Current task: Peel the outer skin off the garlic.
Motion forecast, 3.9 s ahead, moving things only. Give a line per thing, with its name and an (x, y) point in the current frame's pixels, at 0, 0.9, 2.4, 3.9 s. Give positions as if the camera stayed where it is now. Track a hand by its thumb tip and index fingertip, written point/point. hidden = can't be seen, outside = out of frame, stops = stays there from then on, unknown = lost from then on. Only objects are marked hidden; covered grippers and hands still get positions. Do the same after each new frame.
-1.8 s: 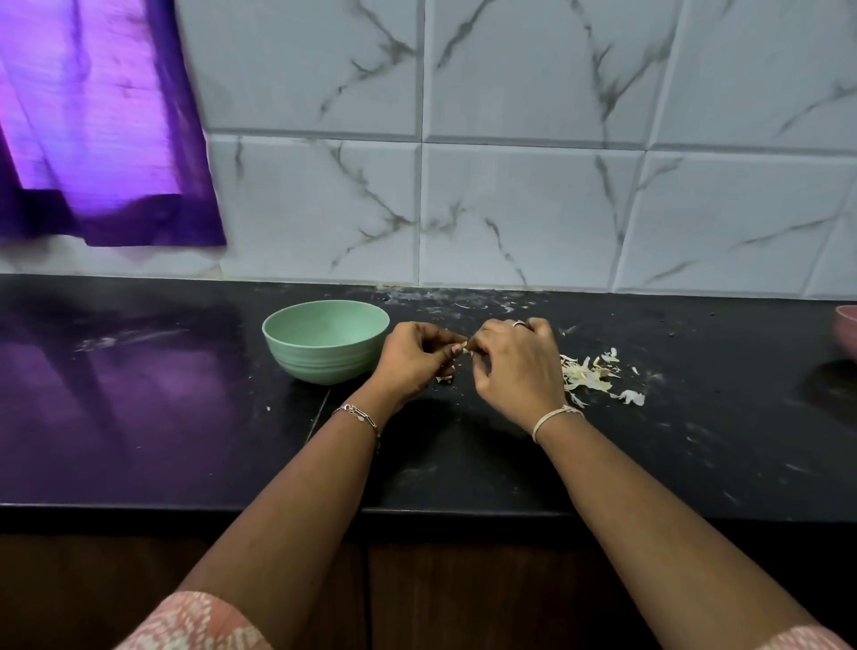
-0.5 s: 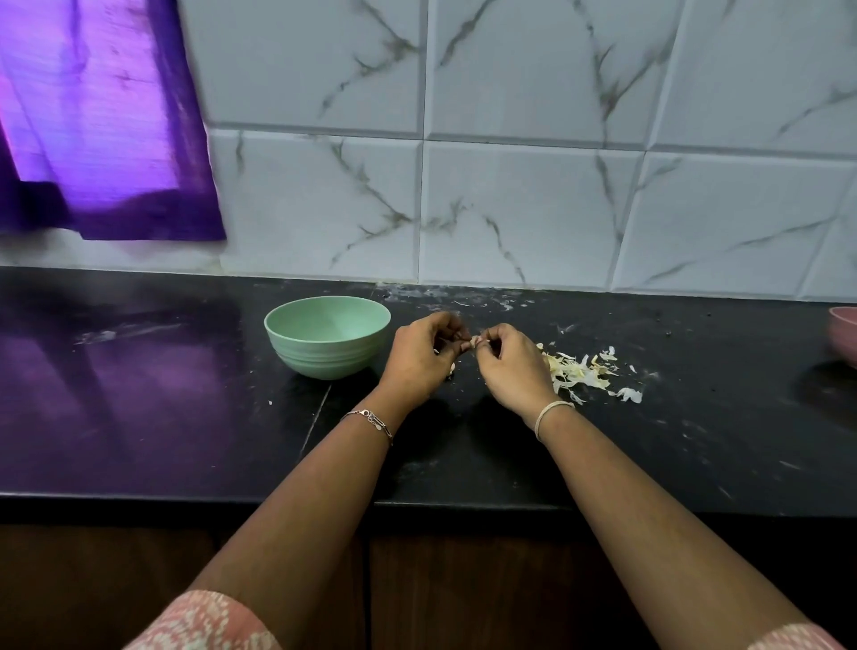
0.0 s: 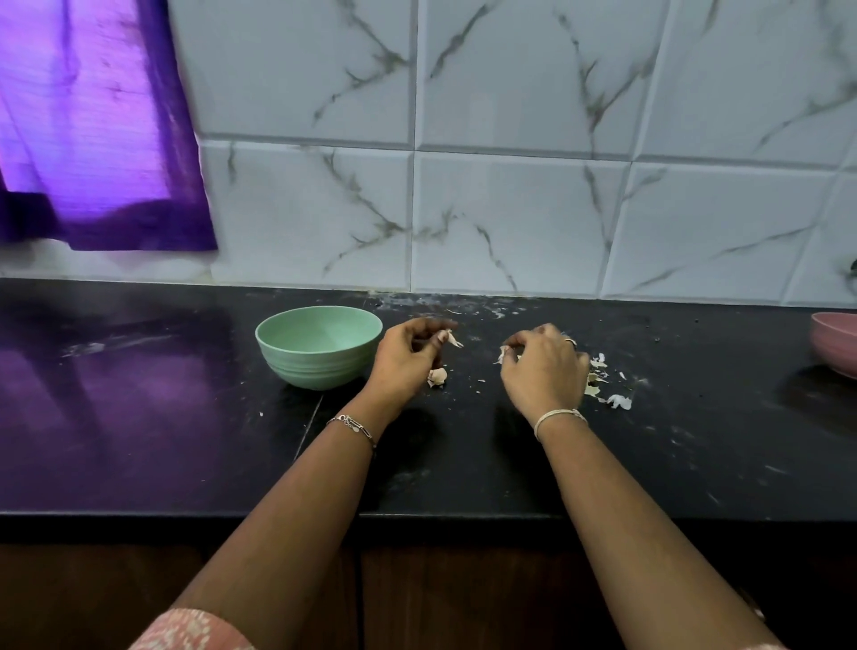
slender garlic clove: (443, 335) (459, 346) (456, 346) (453, 355)
left hand: (443, 333)/(455, 324) (457, 352)/(457, 341) (452, 342)/(457, 341) (451, 356)/(458, 347)
right hand: (511, 342)/(508, 341) (496, 333)/(488, 330) (470, 352)/(470, 352) (526, 342)/(526, 348)

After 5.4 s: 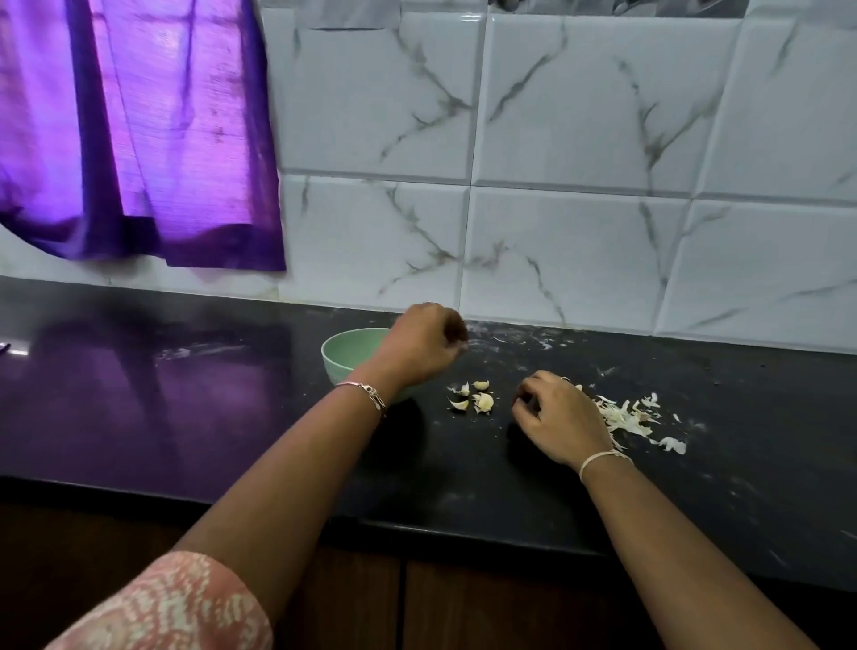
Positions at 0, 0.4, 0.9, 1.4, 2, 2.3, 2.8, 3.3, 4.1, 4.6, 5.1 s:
small garlic clove: (459, 405) (471, 393) (488, 377) (492, 382) (504, 396) (506, 405) (502, 401) (506, 400) (507, 406) (516, 410) (516, 393)
left hand: (461, 342)/(464, 337) (458, 398)/(459, 397) (487, 382)/(489, 372) (492, 383)/(486, 381) (482, 403)/(484, 396) (480, 406)/(484, 403) (486, 395)/(495, 388) (502, 404)/(503, 393) (478, 400)/(481, 392) (470, 386)/(470, 383) (471, 386)/(470, 385)
right hand: (516, 398)/(520, 401) (515, 401)/(514, 402) (502, 384)/(499, 378) (493, 385)/(495, 378) (500, 395)/(508, 401) (500, 403)/(510, 409) (505, 402)/(503, 398) (506, 393)/(509, 396) (502, 398)/(513, 405) (520, 409)/(520, 408) (515, 393)/(519, 396)

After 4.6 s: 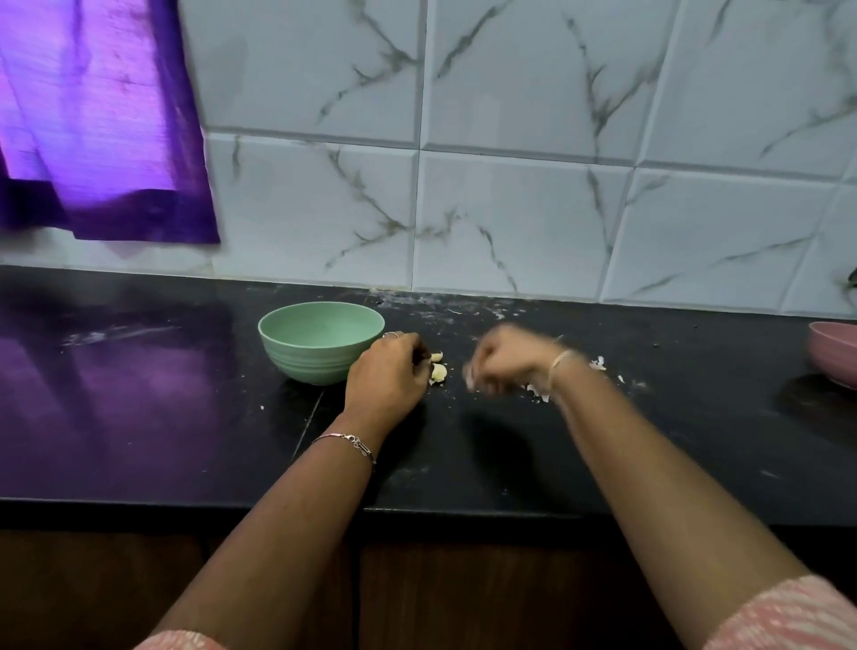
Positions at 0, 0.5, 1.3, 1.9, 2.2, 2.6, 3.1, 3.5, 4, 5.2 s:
small garlic clove: (470, 379) (469, 362) (467, 342) (454, 345) (448, 341) (451, 340) (449, 347) (450, 347) (441, 345) (448, 351)
left hand: (423, 357)/(423, 355) (424, 358)/(422, 357) (425, 360)/(422, 361) (449, 353)/(449, 325) (441, 341)/(442, 332) (441, 352)/(449, 340) (447, 353)/(450, 348) (444, 352)/(445, 348) (438, 343)/(446, 354) (443, 352)/(443, 345)
right hand: (474, 378)/(473, 377) (468, 362)/(472, 365) (459, 349)/(468, 350) (454, 334)/(451, 347) (451, 337)/(445, 347) (454, 337)/(448, 350) (450, 336)/(454, 345) (456, 345)/(453, 347) (449, 342)/(451, 336) (443, 343)/(450, 348)

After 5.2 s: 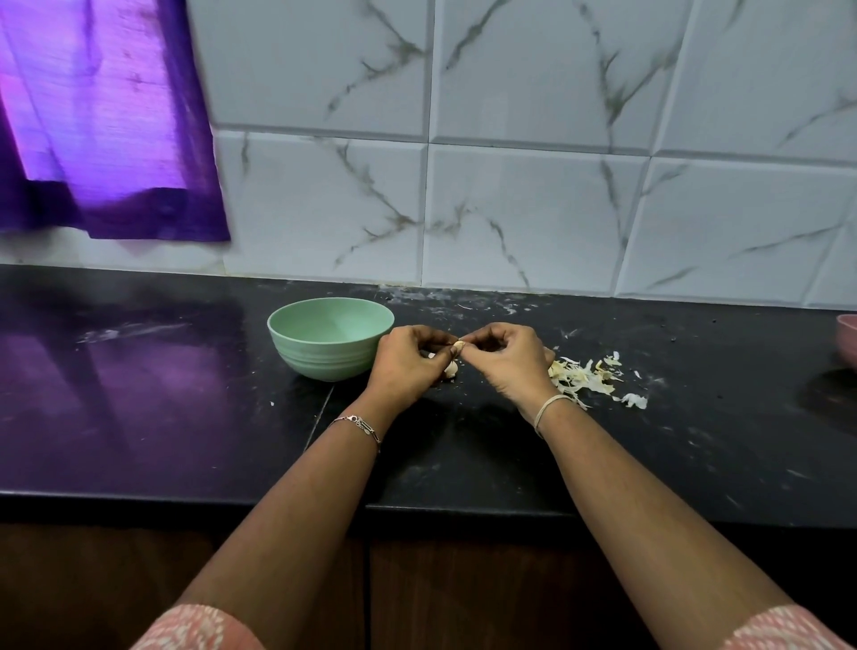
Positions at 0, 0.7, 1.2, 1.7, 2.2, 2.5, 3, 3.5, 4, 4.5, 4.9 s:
right hand: (453, 339)/(461, 344) (457, 345)/(460, 346) (464, 342)/(460, 344) (455, 339)/(456, 345) (466, 339)/(461, 343) (462, 338)/(464, 344) (530, 336)/(531, 342) (552, 317)/(548, 334) (462, 342)/(457, 338) (462, 347)/(460, 345) (461, 346)/(465, 345)

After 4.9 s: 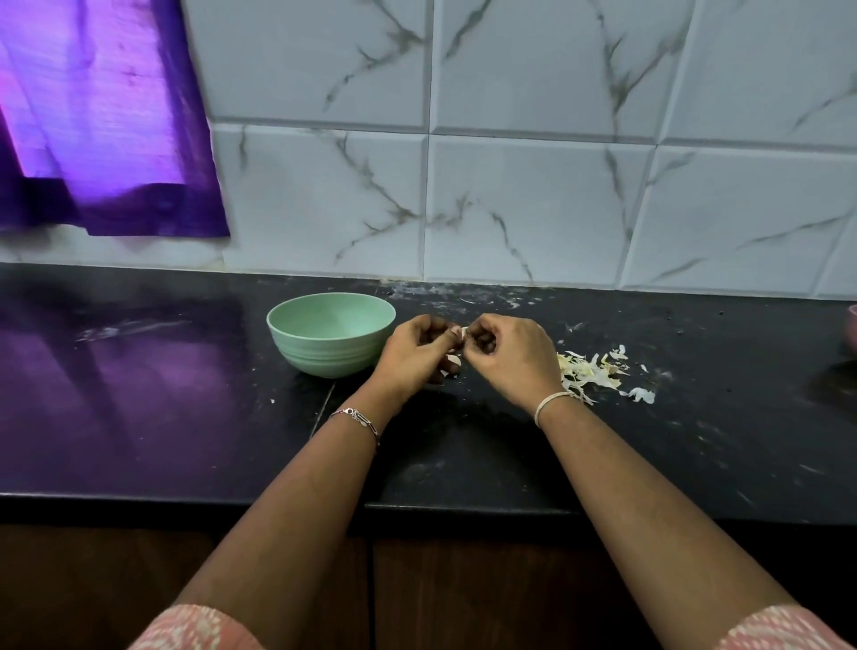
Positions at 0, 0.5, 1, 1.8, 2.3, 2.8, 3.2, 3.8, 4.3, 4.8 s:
small garlic clove: (461, 332) (457, 341) (450, 345) (516, 328) (506, 328) (509, 326) stops
left hand: (459, 331)/(457, 332) (450, 343)/(453, 339) (468, 340)/(481, 342) (518, 328)/(517, 325) (502, 328)/(513, 322) (512, 329)/(505, 322) (518, 328)/(510, 329) (503, 328)/(509, 323) (512, 330)/(514, 324) (511, 328)/(521, 324)
right hand: (464, 341)/(468, 339) (473, 344)/(477, 345) (532, 324)/(536, 333) (526, 330)/(532, 334) (553, 338)/(560, 346) (534, 326)/(529, 319) (527, 328)/(523, 328) (527, 322)/(522, 323) (527, 323)/(525, 324) (565, 330)/(562, 328)

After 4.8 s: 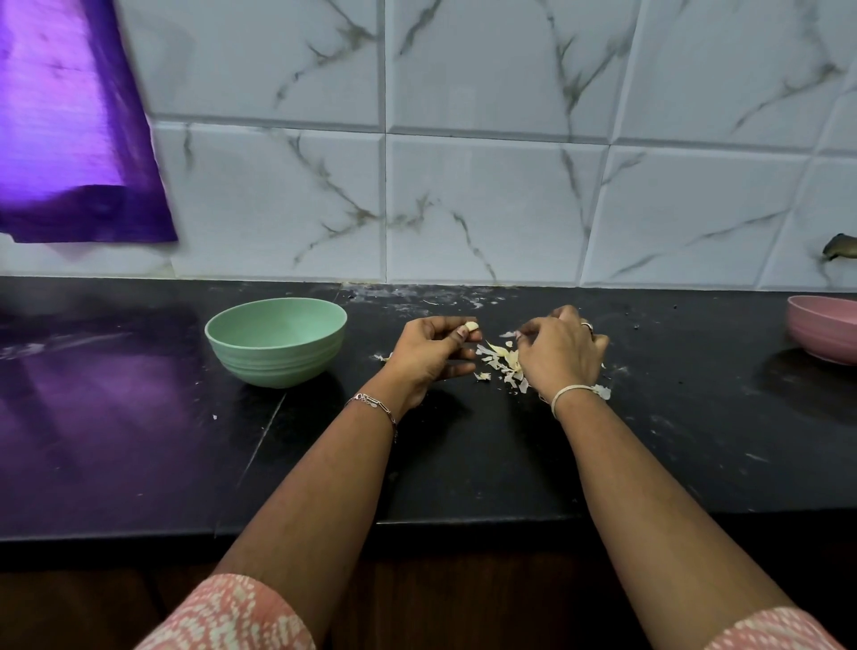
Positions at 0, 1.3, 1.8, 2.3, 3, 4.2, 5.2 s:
small garlic clove: (471, 326) (470, 326) (462, 326) (468, 322) (299, 307) hidden hidden
left hand: (468, 329)/(478, 325) (468, 309)/(480, 334) (470, 330)/(466, 324) (465, 323)/(465, 319) (298, 304)/(297, 301) (392, 367)/(396, 365) (400, 359)/(397, 348)
right hand: (524, 330)/(520, 328) (478, 329)/(472, 324) (514, 326)/(506, 314) (494, 326)/(516, 336) (466, 358)/(457, 344) (425, 355)/(408, 343) (419, 339)/(418, 351)

